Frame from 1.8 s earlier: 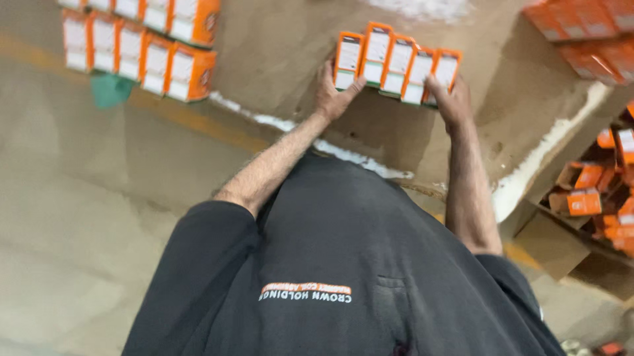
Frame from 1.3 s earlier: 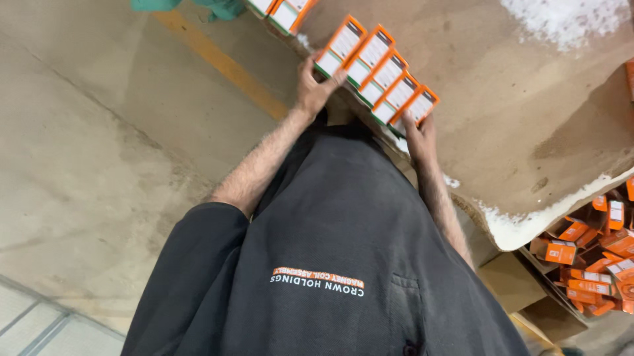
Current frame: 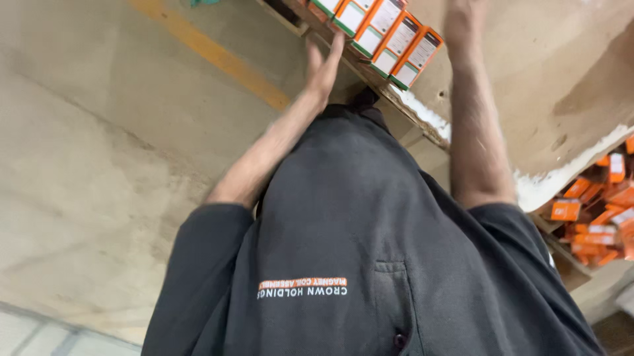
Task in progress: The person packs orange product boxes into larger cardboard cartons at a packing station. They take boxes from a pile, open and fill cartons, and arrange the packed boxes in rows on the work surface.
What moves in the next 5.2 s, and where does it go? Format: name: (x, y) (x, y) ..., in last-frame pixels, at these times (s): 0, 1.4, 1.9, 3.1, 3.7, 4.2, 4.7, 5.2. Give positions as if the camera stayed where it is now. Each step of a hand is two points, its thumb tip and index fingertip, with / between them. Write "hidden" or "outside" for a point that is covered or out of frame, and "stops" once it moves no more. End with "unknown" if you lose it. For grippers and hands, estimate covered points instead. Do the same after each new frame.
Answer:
second bunch of orange boxes: hidden outside outside (565, 55) (576, 68) (576, 68) (576, 68) hidden
single orange product box: hidden hidden hidden (564, 93) (521, 123) (519, 129) (511, 118) (513, 119)
left hand: (340, 43)/(319, 40) outside outside (510, 55)/outside (451, 130)/(473, 101) (486, 122)/(521, 106) (500, 122)/(509, 110) (505, 115)/(512, 106)

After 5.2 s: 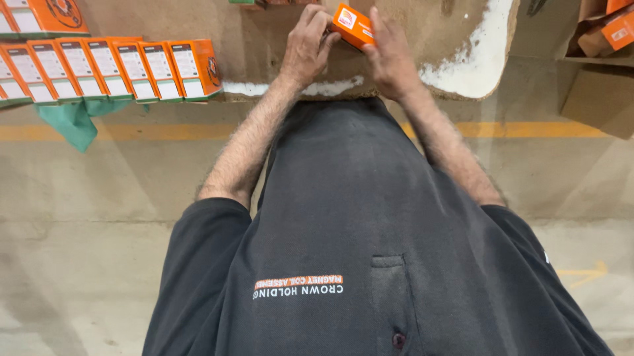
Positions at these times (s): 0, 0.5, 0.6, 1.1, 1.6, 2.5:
single orange product box: (355, 27) (364, 39) (364, 38) (359, 39) stops
left hand: (337, 33)/(331, 22) (343, 48)/(339, 35) (343, 50)/(338, 36) (343, 49)/(336, 39) (341, 48)/(334, 40) (338, 51)/(342, 39)
right hand: (366, 48)/(375, 14) (382, 55)/(387, 22) (377, 61)/(386, 21) (372, 62)/(379, 24) (368, 61)/(375, 26) (364, 60)/(367, 17)

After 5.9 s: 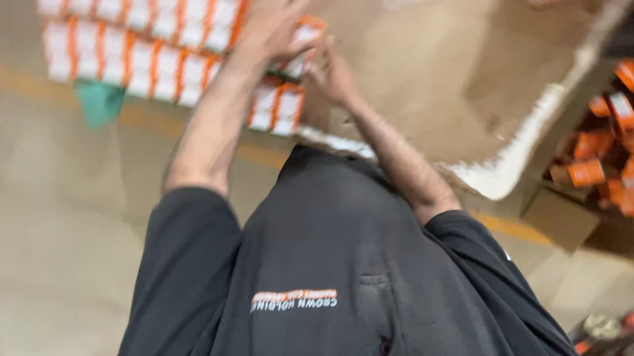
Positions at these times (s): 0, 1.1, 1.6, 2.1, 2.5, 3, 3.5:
single orange product box: (305, 47) hidden (291, 45) stops
third bunch of five orange boxes: hidden outside outside (434, 14) (440, 8) outside outside
left hand: (312, 36)/(292, 16) outside (558, 23)/outside (408, 59)/(372, 29) (418, 30)/outside unknown

